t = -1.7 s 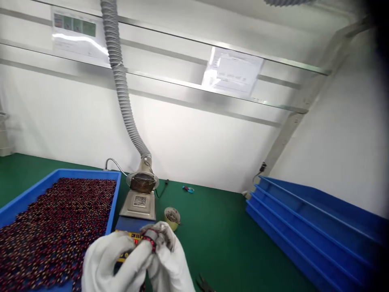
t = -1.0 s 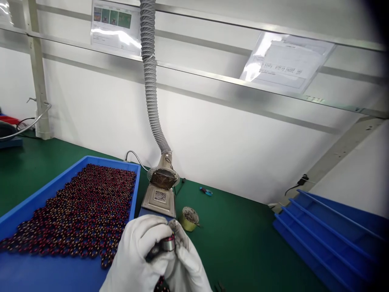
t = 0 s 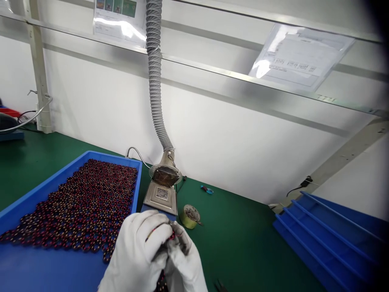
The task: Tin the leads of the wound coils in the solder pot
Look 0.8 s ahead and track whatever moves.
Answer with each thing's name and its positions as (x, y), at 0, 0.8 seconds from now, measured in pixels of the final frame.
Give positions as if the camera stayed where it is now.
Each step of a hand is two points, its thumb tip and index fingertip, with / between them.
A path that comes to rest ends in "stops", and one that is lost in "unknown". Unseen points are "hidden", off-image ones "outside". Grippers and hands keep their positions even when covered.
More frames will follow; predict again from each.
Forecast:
left hand: (163, 239)/(173, 227) (162, 244)/(170, 235)

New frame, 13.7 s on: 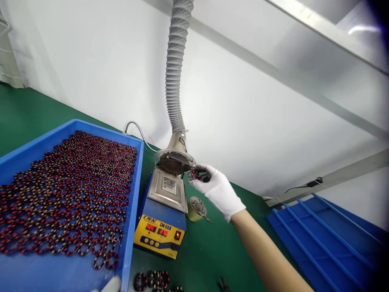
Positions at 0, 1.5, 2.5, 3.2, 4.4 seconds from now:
right hand: (191, 179)/(190, 168) (86, 283)/(89, 261) outside outside outside/(205, 273)

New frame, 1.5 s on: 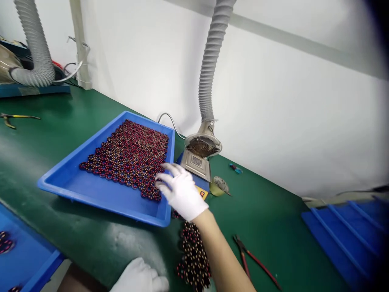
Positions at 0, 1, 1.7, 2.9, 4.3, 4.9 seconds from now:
red wire-wound toroidal coil: hidden (238, 213) (242, 203) (228, 198) (234, 197) (233, 200)
right hand: (159, 187)/(157, 182) (265, 221)/(268, 204) (234, 205)/(246, 196) (237, 197)/(225, 188) (247, 198)/(234, 189) (242, 201)/(226, 188)

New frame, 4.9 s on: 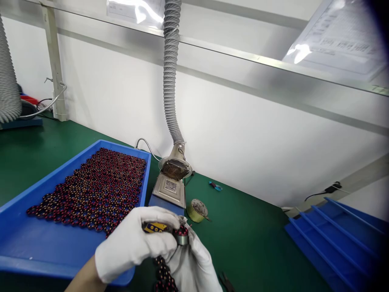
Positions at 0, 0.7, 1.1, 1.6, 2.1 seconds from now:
red wire-wound toroidal coil: (181, 235) (180, 236) (178, 234) (175, 233) (173, 231)
left hand: (169, 234)/(179, 227) (168, 233)/(176, 239) (181, 224)/(187, 217) (175, 222)/(175, 213) (174, 217)/(173, 210)
right hand: (190, 234)/(180, 220) (181, 229)/(183, 224) (171, 240)/(169, 240) (173, 237)/(181, 241) (170, 239)/(177, 244)

